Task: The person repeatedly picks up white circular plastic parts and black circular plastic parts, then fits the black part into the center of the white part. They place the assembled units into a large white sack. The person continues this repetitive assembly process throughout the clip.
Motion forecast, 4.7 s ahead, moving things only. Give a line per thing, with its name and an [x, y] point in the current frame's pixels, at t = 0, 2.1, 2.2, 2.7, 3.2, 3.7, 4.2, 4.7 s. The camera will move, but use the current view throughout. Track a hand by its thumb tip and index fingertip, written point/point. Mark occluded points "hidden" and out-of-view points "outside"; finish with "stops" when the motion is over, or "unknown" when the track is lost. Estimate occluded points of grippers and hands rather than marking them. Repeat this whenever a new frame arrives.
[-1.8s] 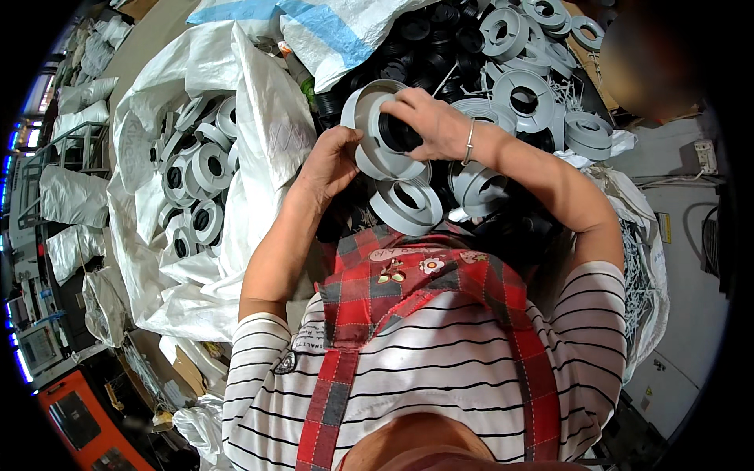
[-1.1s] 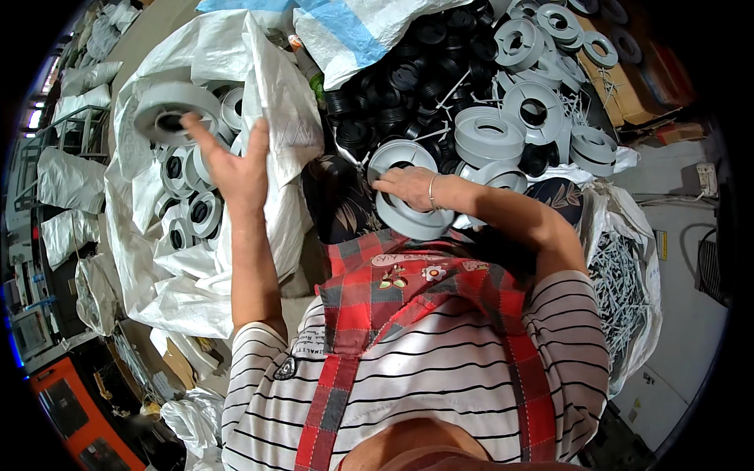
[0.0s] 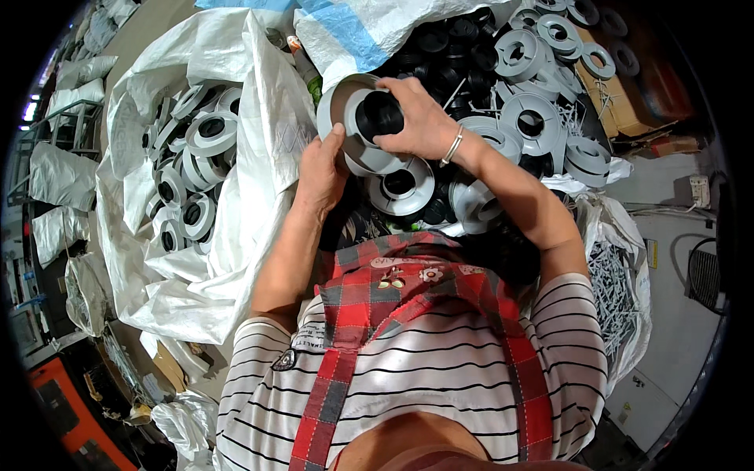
light gray plastic ring: [399, 185] [377, 122] [381, 122] [393, 142] [234, 103] hidden hidden hidden
light gray plastic ring: [488, 138] [488, 138] [488, 138] [488, 138] [487, 139] [373, 141] [389, 136] [416, 157]
black round plastic cap: hidden [391, 115] [395, 116] [408, 136] [245, 97] hidden hidden hidden
black round plastic cap: hidden hidden hidden hidden hidden [406, 107] [418, 117] [427, 156]
left hand: [335, 123]/[356, 121] [357, 120]/[368, 112] [366, 121]/[375, 113] [380, 146]/[386, 132] [273, 121]/[193, 115] [362, 142]/[372, 141] [375, 130]/[390, 131] [382, 138]/[401, 141]
right hand: [381, 137]/[379, 92] [386, 108]/[402, 103] [388, 120]/[406, 103] [404, 141]/[419, 133] [443, 148]/[465, 132] [398, 109]/[413, 95] [421, 105]/[428, 104] [452, 178]/[417, 135]

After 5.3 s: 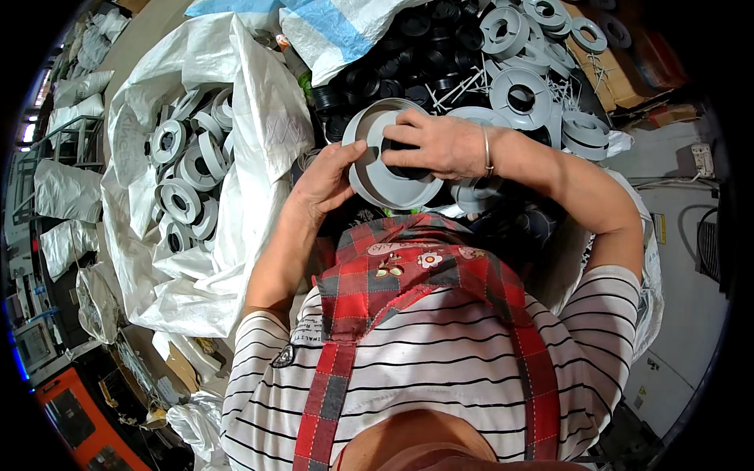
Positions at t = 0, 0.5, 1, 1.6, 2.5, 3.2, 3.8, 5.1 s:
light gray plastic ring: [395, 154] [387, 138] [174, 151] hidden hidden hidden hidden hidden
light gray plastic ring: [476, 119] [476, 119] [473, 131] [391, 90] [312, 108] [397, 138] [389, 135] [191, 122]
light gray plastic ring: [477, 190] [477, 190] [477, 190] [477, 190] [477, 190] [477, 190] [477, 190] [464, 164]
black round plastic cap: [406, 153] [400, 135] hidden hidden hidden hidden hidden hidden
black round plastic cap: hidden hidden hidden hidden [388, 93] [410, 136] [404, 130] hidden
left hand: [358, 140]/[376, 146] [357, 132]/[373, 129] [167, 322]/[184, 210] [252, 276]/[244, 235] [312, 110]/[318, 106] [369, 134]/[388, 133] [378, 153]/[381, 132] [330, 140]/[286, 104]
right hand: [433, 170]/[389, 161] [414, 159]/[382, 112] [447, 124]/[462, 101] [430, 35]/[402, 59] [380, 78]/[384, 73] [430, 157]/[392, 115] [409, 155]/[389, 106] [476, 149]/[474, 132]

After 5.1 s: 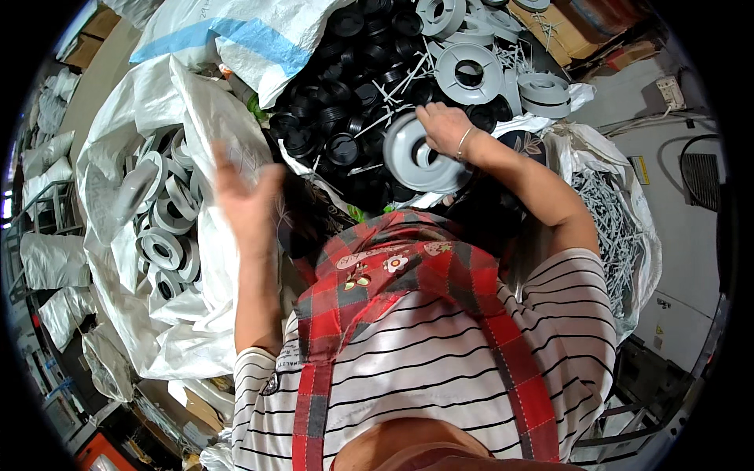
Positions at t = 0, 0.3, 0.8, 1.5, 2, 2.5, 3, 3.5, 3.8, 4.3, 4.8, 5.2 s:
light gray plastic ring: [422, 152] [349, 150] [327, 147] [344, 139] [330, 141] [148, 201] hidden hidden hidden hidden hidden hidden
light gray plastic ring: hidden [430, 175] [430, 175] [430, 175] [430, 175] [392, 163] [258, 135] [302, 120] [308, 135] [257, 103] hidden hidden
light gray plastic ring: [439, 12] [439, 12] [439, 12] [439, 12] [439, 12] [439, 12] [439, 12] [439, 12] [439, 12] [439, 12] [417, 11] [365, 52]
black round plastic cap: hidden hidden [405, 125] [356, 131] [346, 136] hidden hidden hidden hidden hidden hidden hidden
black round plastic cap: hidden hidden hidden hidden hidden hidden [334, 111] [338, 126] [345, 136] [299, 121] hidden hidden
left hand: [277, 166]/[228, 140] [337, 149]/[347, 151] [328, 145]/[329, 145] [328, 149]/[340, 139] [322, 159]/[327, 146] [292, 160]/[251, 141] [281, 145]/[287, 142] [303, 141]/[316, 132] [302, 142]/[320, 137] [287, 158]/[279, 147] unknown
right hand: [431, 133]/[425, 117] [459, 123]/[480, 105] [403, 135]/[405, 99] [358, 153]/[349, 106] [356, 136]/[385, 166] [401, 145]/[402, 126] [329, 107]/[335, 104] [351, 149]/[329, 100] [365, 158]/[327, 118] [323, 125]/[340, 149] [402, 19]/[422, 12] [388, 97]/[376, 68]

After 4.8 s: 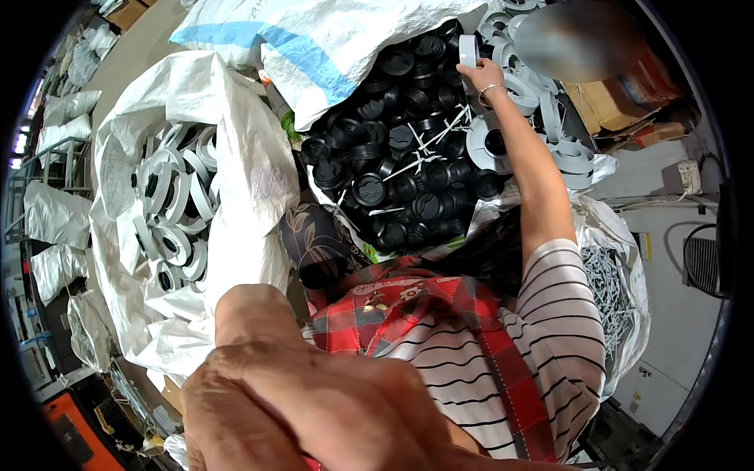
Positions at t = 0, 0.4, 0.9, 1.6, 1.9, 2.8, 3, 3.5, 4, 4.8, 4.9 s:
light gray plastic ring: [469, 61] [419, 104] [358, 138] [405, 174] [414, 190] [176, 145] hidden hidden hidden hidden hidden
light gray plastic ring: [508, 89] [508, 89] [508, 89] [508, 89] [508, 89] [510, 91] [496, 96] [380, 157] [348, 154] [374, 195] [376, 203]
light gray plastic ring: hidden [507, 106] [507, 106] [507, 106] [507, 106] [496, 144] [494, 152] [421, 195] stops
black round plastic cap: hidden hidden [399, 55] [401, 164] [409, 172] [156, 167] hidden hidden hidden hidden hidden
black round plastic cap: hidden hidden hidden hidden hidden hidden hidden hidden [413, 93] [396, 192] [393, 210]
left hand: outside [343, 180]/[351, 160] [330, 148]/[336, 150] [362, 162]/[379, 160] [376, 175]/[388, 171] [259, 161]/[239, 140] [361, 170]/[347, 138] [395, 190]/[379, 172] [354, 142]/[359, 142] [379, 187]/[381, 197] [375, 190]/[382, 200]
right hand: [453, 67]/[473, 62] [428, 154]/[424, 124] [382, 73]/[399, 48] [410, 186]/[393, 138] [424, 196]/[396, 156] [480, 101]/[499, 94] [480, 127]/[492, 110] [407, 74]/[414, 72] [410, 103]/[411, 82] [417, 207]/[376, 194] [413, 211]/[379, 201]

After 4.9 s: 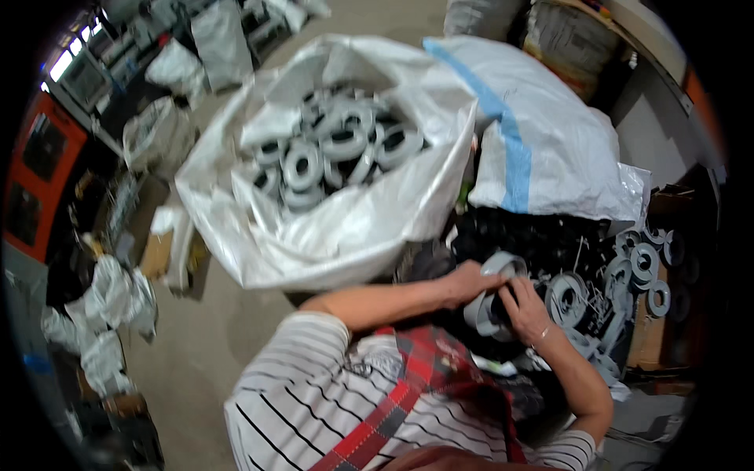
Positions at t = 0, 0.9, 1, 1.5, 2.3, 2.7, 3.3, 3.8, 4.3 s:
light gray plastic ring: [497, 288] [493, 290] [495, 283] [506, 271] hidden hidden hidden hidden hidden
light gray plastic ring: [567, 299] [567, 299] [567, 299] [567, 299] [512, 237] [495, 219] [501, 257] [496, 257] [435, 157]
black round plastic cap: [504, 301] [508, 294] [506, 285] [506, 277] hidden hidden hidden hidden hidden
black round plastic cap: hidden hidden hidden hidden hidden [525, 241] [503, 263] [502, 261] [436, 158]
left hand: [503, 281]/[495, 291] [498, 270]/[498, 279] [496, 271]/[502, 277] [493, 281]/[496, 274] [519, 248]/[517, 238] [500, 219]/[499, 221] [501, 246]/[504, 248] [496, 268]/[500, 260] [464, 215]/[441, 180]
right hand: [512, 313]/[504, 288] [501, 313]/[511, 277] [500, 305]/[515, 266] [496, 294]/[512, 276] [518, 282]/[530, 264] [533, 237]/[532, 227] [509, 288]/[523, 243] [503, 270]/[517, 264] [508, 285]/[518, 290]

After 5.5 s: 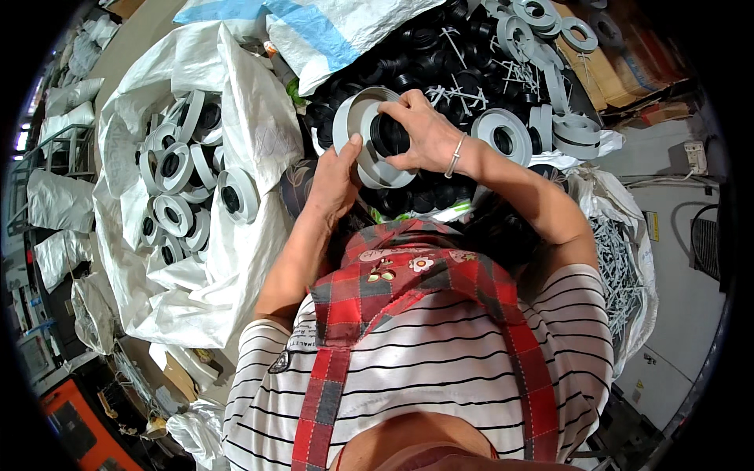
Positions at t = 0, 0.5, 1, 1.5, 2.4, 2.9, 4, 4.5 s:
light gray plastic ring: [376, 137] [370, 134] [175, 128] [199, 161] [199, 161] [199, 161] hidden hidden
light gray plastic ring: [501, 139] [501, 139] [502, 145] [406, 123] [394, 126] [409, 153] hidden hidden
light gray plastic ring: [576, 131] [576, 131] [576, 131] [576, 131] [576, 131] [576, 131] [386, 136] [402, 132]
black round plastic cap: [390, 133] [386, 130] [287, 141] [199, 161] [199, 161] [199, 161] hidden hidden
black round plastic cap: hidden hidden hidden [424, 90] [407, 124] [418, 154] hidden hidden
black round plastic cap: hidden hidden hidden hidden hidden hidden [451, 111] [417, 121]
left hand: [356, 137]/[369, 132] [365, 149]/[372, 137] [217, 132]/[163, 142] [374, 129]/[388, 129] [374, 126]/[385, 123] [380, 139]/[397, 147] [373, 130]/[381, 131] [387, 125]/[400, 122]
right hand: [396, 157]/[381, 107] [399, 134]/[404, 151] [493, 135]/[501, 106] [414, 87]/[429, 81] [412, 145]/[404, 96] [431, 167]/[401, 139] [456, 119]/[456, 109] [426, 144]/[425, 121]

